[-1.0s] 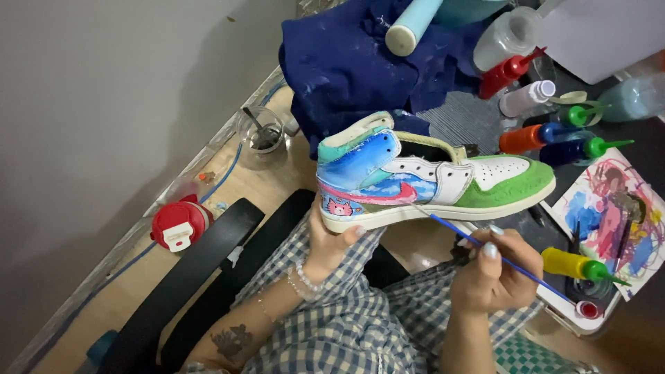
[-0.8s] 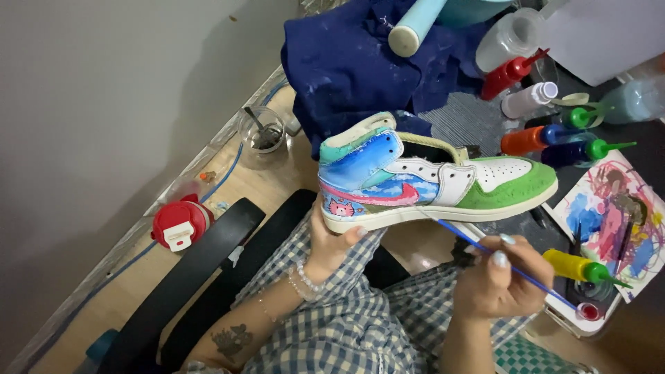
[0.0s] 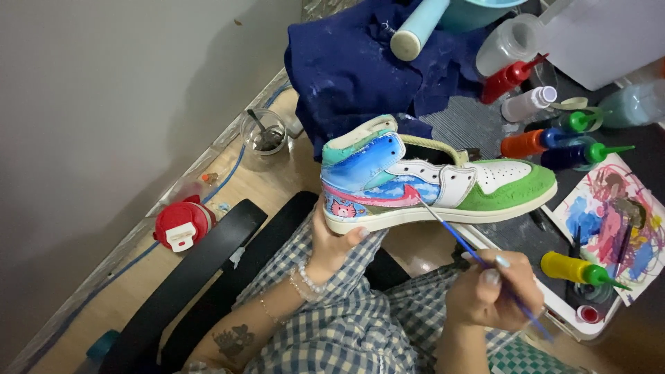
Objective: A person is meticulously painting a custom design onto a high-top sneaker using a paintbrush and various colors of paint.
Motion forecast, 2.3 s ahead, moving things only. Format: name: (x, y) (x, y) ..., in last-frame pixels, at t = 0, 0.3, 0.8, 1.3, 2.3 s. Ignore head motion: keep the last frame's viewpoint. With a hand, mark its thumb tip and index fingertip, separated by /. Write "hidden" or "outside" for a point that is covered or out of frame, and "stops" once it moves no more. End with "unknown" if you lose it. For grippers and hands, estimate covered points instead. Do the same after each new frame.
blue paintbrush: (484, 267) (477, 272) (449, 279) (442, 266) (424, 264)
right hand: (495, 272)/(504, 268) (480, 272)/(488, 269) (454, 282)/(458, 272) (446, 269)/(452, 265) (427, 261)/(427, 252)

